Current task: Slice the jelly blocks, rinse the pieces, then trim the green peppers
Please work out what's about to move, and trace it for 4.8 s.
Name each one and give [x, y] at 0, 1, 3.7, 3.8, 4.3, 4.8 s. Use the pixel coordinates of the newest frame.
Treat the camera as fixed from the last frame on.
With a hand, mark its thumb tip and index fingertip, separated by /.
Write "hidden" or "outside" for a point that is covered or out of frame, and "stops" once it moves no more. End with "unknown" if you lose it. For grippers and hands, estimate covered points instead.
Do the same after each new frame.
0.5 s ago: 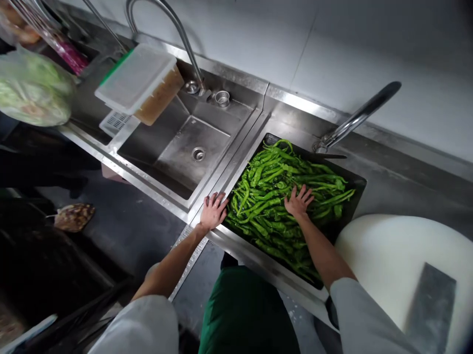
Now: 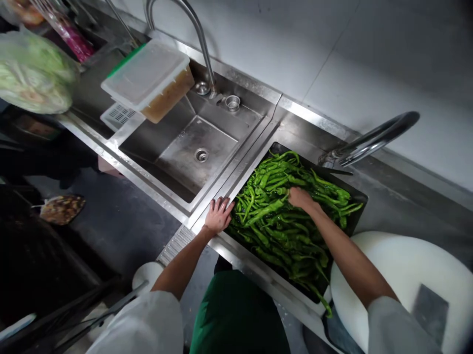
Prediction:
left hand: [230, 215]/[234, 203] [229, 217]/[233, 207] outside outside outside outside
right hand: [283, 188]/[281, 187] [259, 199]/[260, 194] unknown

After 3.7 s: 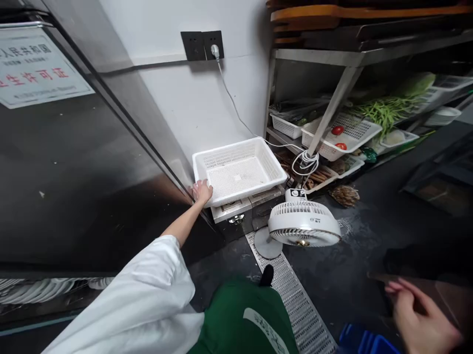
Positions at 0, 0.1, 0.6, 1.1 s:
left hand: [215, 187]/[210, 183] [210, 187]/[201, 180] [209, 190]/[204, 187] [217, 218]/[219, 216]

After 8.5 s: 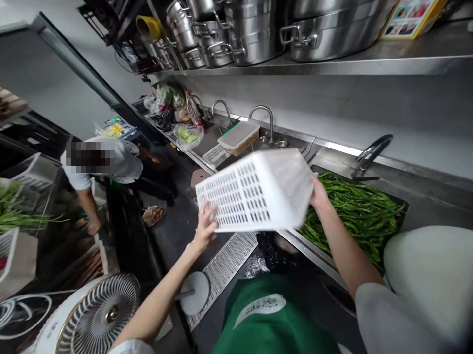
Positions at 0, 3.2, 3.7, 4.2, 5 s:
white perforated plastic basket: [255, 192] [235, 197] [321, 202] [322, 201] [278, 191]
left hand: [217, 227]/[213, 231] [209, 223]/[209, 221] [274, 202]/[272, 199] [276, 195]/[274, 181] [247, 208]/[236, 201]
right hand: [303, 172]/[301, 182] [329, 204]/[328, 205] [387, 211]/[404, 211] [379, 210]/[398, 202] [360, 175]/[362, 177]

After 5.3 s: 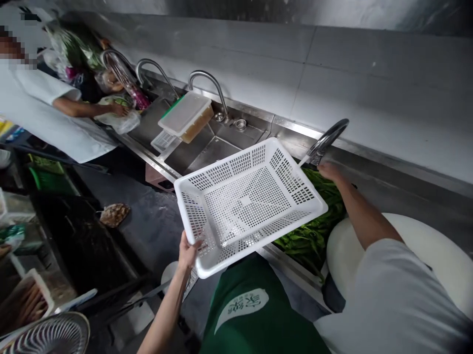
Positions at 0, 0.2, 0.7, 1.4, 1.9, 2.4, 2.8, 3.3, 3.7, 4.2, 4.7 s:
white perforated plastic basket: [248, 204] [266, 207] [287, 200] [289, 196] [290, 196] [286, 196] [286, 196] [287, 194] [288, 194] [286, 193] [283, 195]
left hand: [203, 241]/[194, 230] [224, 242]/[215, 229] [240, 237]/[232, 222] stops
right hand: [317, 166]/[316, 169] [313, 171]/[312, 164] [276, 177]/[286, 173] [243, 188]/[248, 182] [239, 185]/[239, 186] unknown

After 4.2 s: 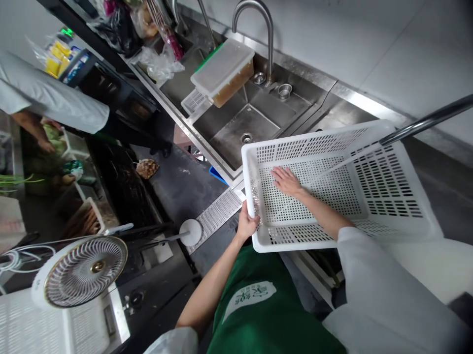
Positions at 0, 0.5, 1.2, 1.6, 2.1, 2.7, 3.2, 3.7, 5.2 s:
right hand: [275, 180]/[275, 169] [308, 183]/[307, 176] [290, 182]/[287, 173] [289, 171]/[285, 165] [287, 171]/[284, 172] [278, 167]/[274, 168] [260, 182]/[259, 182] [266, 183]/[264, 184] [262, 183]/[261, 182]

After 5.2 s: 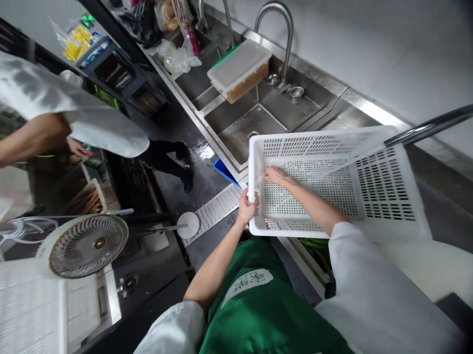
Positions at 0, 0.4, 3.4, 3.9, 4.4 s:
white perforated plastic basket: [329, 185] [279, 168] [341, 116] [330, 117] [306, 118]
left hand: [257, 203]/[252, 191] [246, 205]/[238, 205] [278, 192]/[278, 173] [276, 189]/[274, 163] [277, 184]/[276, 171]
right hand: [266, 177]/[265, 176] [369, 180]/[361, 183] [298, 167]/[303, 162] unknown

